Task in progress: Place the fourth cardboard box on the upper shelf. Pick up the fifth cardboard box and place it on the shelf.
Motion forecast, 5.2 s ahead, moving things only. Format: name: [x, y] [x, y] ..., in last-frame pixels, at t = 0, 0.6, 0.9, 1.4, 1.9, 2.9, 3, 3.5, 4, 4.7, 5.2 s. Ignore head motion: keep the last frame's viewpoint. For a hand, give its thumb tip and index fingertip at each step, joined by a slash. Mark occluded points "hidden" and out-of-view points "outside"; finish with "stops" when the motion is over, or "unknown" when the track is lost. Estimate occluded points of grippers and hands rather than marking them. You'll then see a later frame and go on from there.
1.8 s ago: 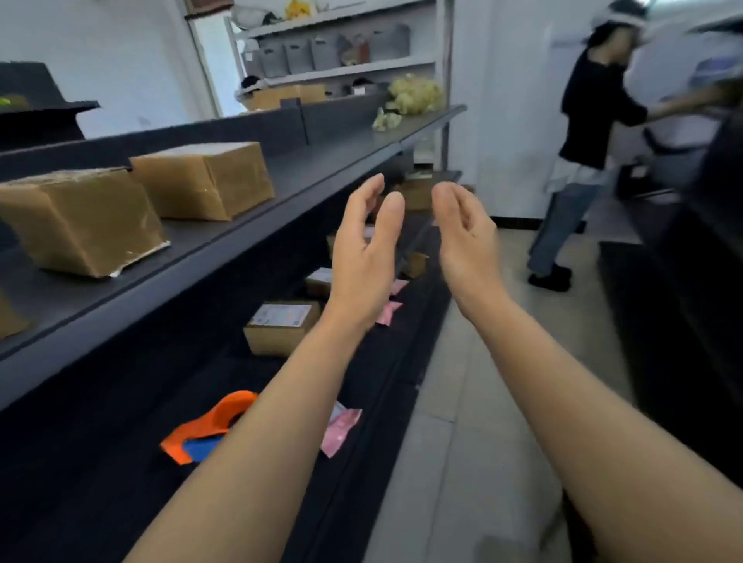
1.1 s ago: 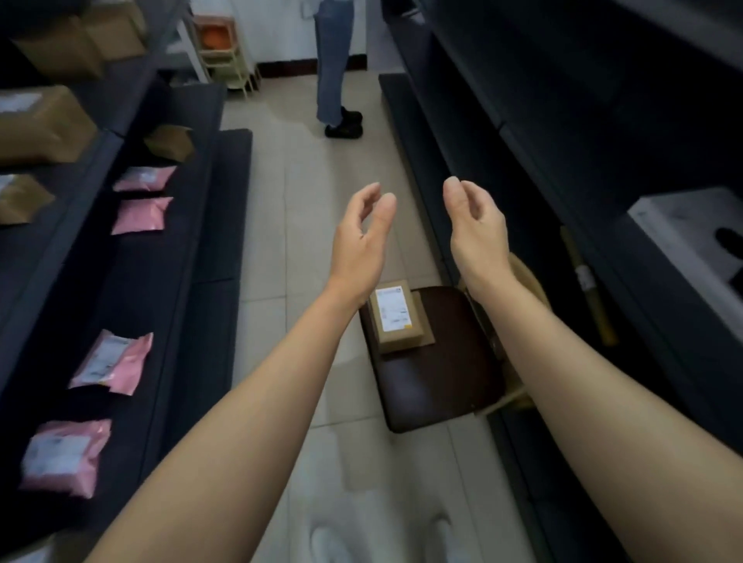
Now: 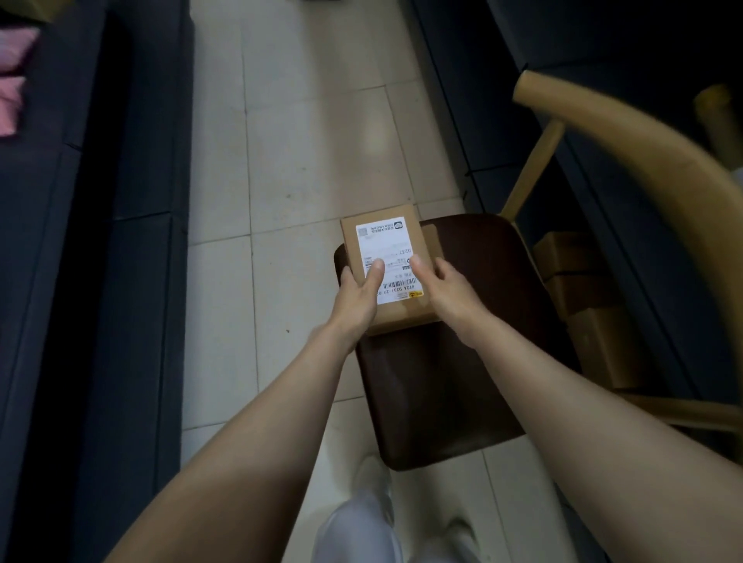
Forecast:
small cardboard box with white label: [390, 267] [324, 154] hidden hidden hidden hidden hidden hidden hidden hidden hidden
left hand: [384, 259]/[362, 265] [294, 139]/[282, 172] unknown
right hand: [408, 255]/[431, 256] [358, 122]/[382, 135] unknown

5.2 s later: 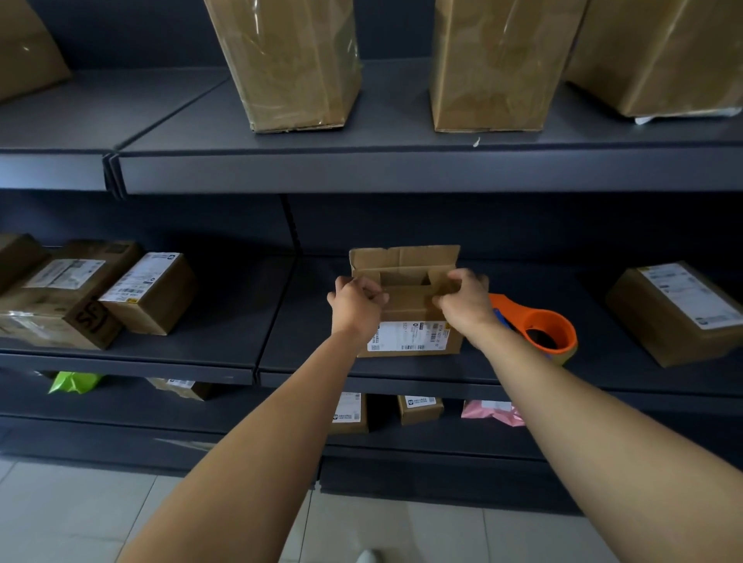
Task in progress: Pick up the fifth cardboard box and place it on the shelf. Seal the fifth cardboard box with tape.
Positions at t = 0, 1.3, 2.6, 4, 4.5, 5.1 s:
small cardboard box with white label: [406, 309] [412, 313] [411, 307] [415, 311] [432, 327] [430, 322]
orange and blue tape dispenser: [536, 329] [536, 329] [536, 329] [529, 299] [453, 273] [458, 271]
left hand: [383, 293]/[383, 293] [374, 297]/[381, 290] [375, 294]/[333, 271] [380, 289]/[381, 278] [398, 300]/[397, 284] [399, 250]/[408, 262]
right hand: [439, 297]/[448, 270] [457, 266]/[471, 261] [462, 243]/[459, 252] [518, 307]/[524, 305] [449, 230]/[461, 259] [447, 232]/[461, 252]

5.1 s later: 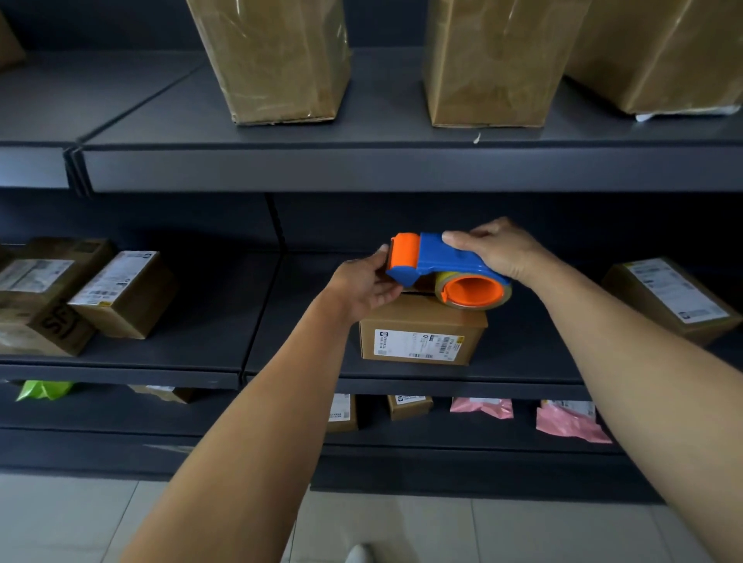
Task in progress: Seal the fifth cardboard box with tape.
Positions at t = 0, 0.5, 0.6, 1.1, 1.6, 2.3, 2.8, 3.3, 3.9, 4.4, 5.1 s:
orange and blue tape dispenser: [450, 270] [441, 264] [457, 265] [452, 268] [448, 271] [444, 273] [454, 270] [550, 272] [568, 301] [566, 302] [582, 325]
left hand: [390, 249]/[399, 261] [370, 257]/[374, 267] [356, 268]/[362, 278] [345, 275]/[353, 286] [353, 286]/[358, 300] [362, 265]/[368, 260] [372, 275]/[375, 262] [377, 276]/[381, 268] [375, 275]/[381, 264] [466, 289]/[459, 263] [486, 298]/[459, 265]
right hand: [439, 230]/[452, 250] [426, 232]/[445, 253] [435, 234]/[459, 255] [425, 243]/[452, 254] [419, 247]/[455, 259] [414, 249]/[450, 256] [428, 246]/[460, 259] [524, 260]/[546, 271] [540, 289]/[568, 300] [533, 287]/[562, 300] [541, 315]/[572, 323]

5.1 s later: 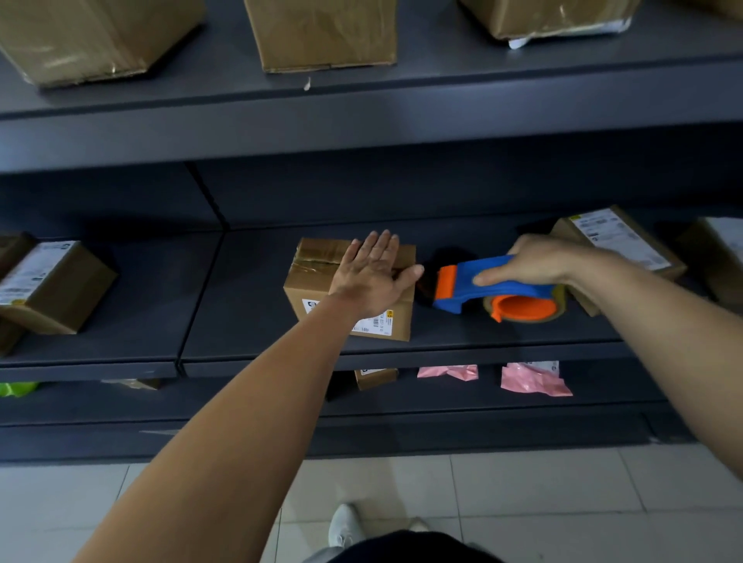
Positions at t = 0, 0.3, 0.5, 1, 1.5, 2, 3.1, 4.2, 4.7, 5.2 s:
small cardboard box with white label: [349, 289] [348, 289] [341, 279] [262, 286] [288, 297] [288, 298] [296, 297] [306, 321] [307, 323] [312, 314]
orange and blue tape dispenser: [500, 289] [479, 285] [467, 265] [328, 225] [343, 235] [371, 254] [410, 289] [329, 274] [332, 272] [451, 284]
left hand: [415, 266]/[392, 232] [422, 278]/[400, 236] [394, 249]/[378, 217] [236, 240]/[250, 230] [271, 231]/[269, 205] [278, 235]/[285, 214] [355, 254]/[288, 222] [255, 270]/[262, 290] [267, 268]/[264, 273] [272, 266]/[261, 273]
right hand: [469, 280]/[505, 286] [443, 279]/[483, 279] [435, 252]/[475, 257] [293, 203]/[306, 218] [312, 210]/[339, 212] [340, 226]/[389, 252] [381, 266]/[423, 280] [288, 259]/[334, 256] [294, 259]/[346, 255] [422, 263]/[464, 277]

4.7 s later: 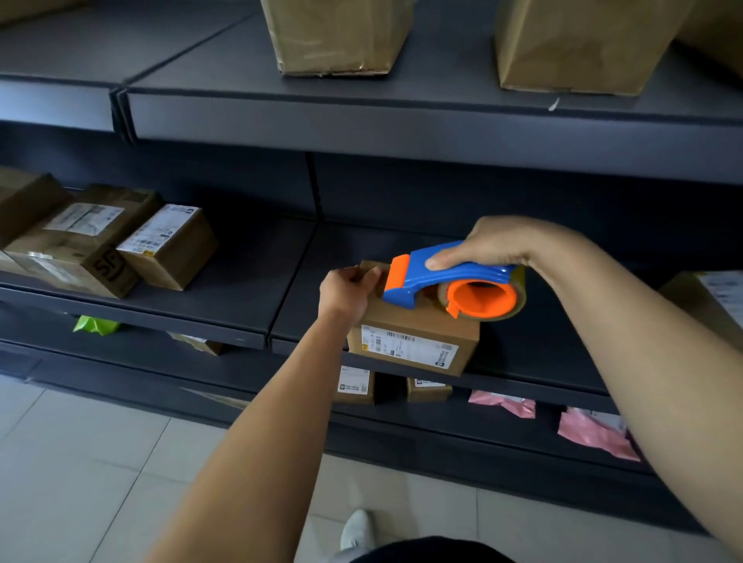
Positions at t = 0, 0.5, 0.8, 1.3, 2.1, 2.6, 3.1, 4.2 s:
small cardboard box with white label: [412, 326] [414, 317] [425, 321] [409, 316] [410, 314] [439, 295] [383, 305] [394, 304]
orange and blue tape dispenser: [455, 282] [584, 319] [567, 323] [564, 328] [553, 352] [580, 291] [466, 264] [515, 306]
left hand: [377, 266]/[367, 269] [381, 264]/[363, 268] [393, 270]/[365, 245] [473, 290]/[454, 259] [489, 308]/[450, 266] [466, 253]/[435, 236] [364, 237]/[369, 214] [405, 244]/[389, 215]
right hand: [423, 263]/[468, 269] [562, 292]/[589, 314] [532, 300]/[570, 315] [536, 305]/[569, 322] [515, 330]/[561, 341] [539, 270]/[586, 283] [426, 230]/[473, 244] [484, 284]/[529, 298]

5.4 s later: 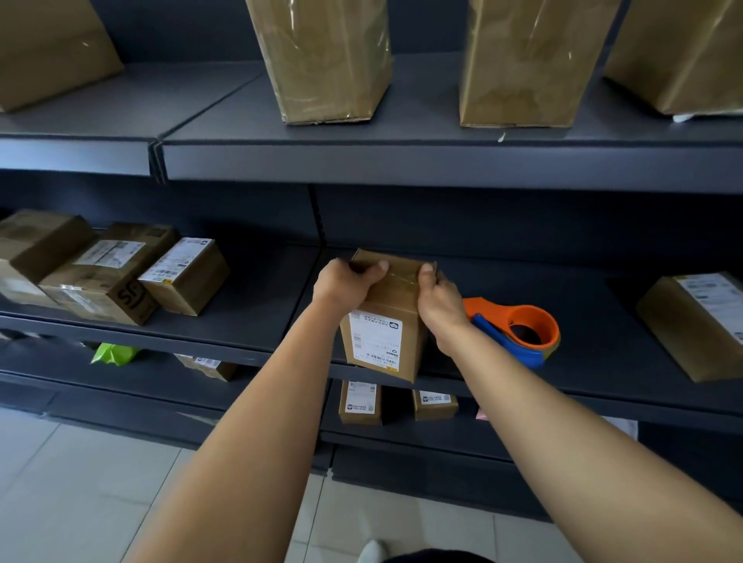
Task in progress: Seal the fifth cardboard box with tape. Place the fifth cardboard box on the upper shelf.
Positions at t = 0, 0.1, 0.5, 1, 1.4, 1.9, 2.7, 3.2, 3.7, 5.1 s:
left hand: [387, 260]/[366, 276] [387, 263]/[370, 276] [380, 271]/[364, 290] [383, 265]/[347, 263] [389, 273]/[375, 263] [380, 281]/[385, 264] [371, 274]/[378, 279] [351, 285]/[376, 310] [359, 282]/[370, 291] unknown
right hand: [428, 258]/[421, 273] [425, 259]/[422, 283] [423, 268]/[423, 290] [422, 277]/[430, 278] [423, 293]/[450, 285] [407, 264]/[420, 240] [406, 243]/[436, 258] [432, 293]/[426, 317] [442, 293]/[420, 305] unknown

